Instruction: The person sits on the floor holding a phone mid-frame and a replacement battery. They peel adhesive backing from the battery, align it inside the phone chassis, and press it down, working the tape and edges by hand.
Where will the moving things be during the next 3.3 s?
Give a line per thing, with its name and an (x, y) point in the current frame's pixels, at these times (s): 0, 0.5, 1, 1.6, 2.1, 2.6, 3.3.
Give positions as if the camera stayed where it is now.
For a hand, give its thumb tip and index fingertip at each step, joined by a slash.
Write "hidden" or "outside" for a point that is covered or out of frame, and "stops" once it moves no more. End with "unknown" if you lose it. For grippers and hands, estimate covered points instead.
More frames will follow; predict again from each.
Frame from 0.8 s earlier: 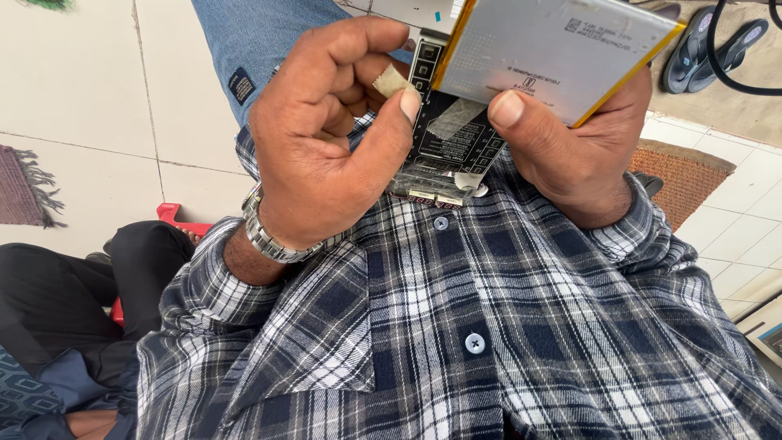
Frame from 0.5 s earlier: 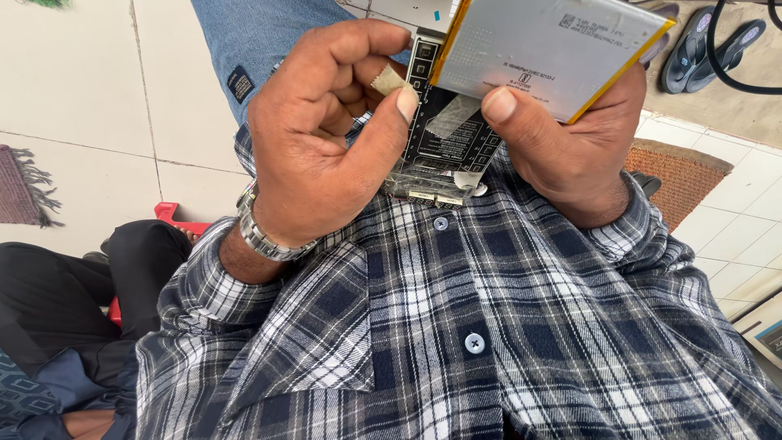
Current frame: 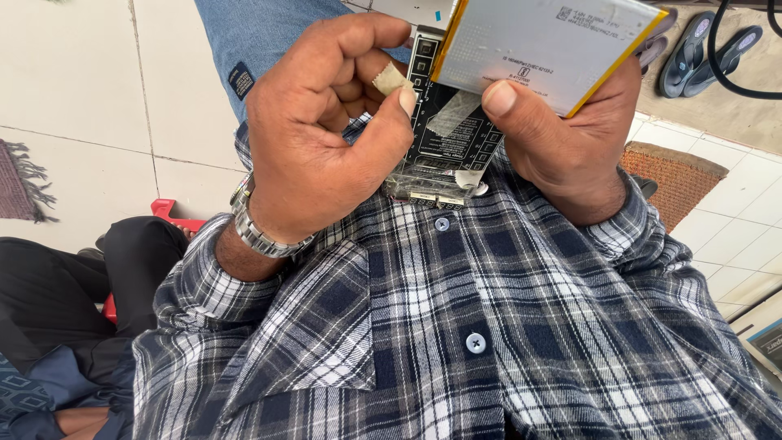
silver battery with yellow edges: (542, 43) (535, 30) (529, 26) (530, 26) (531, 24) (536, 27) (549, 40)
left hand: (407, 93)/(399, 25) (404, 88)/(414, 56) (403, 89)/(410, 47) (406, 90)/(412, 40) (406, 87)/(409, 50) (394, 97)/(404, 46) (414, 124)/(414, 38)

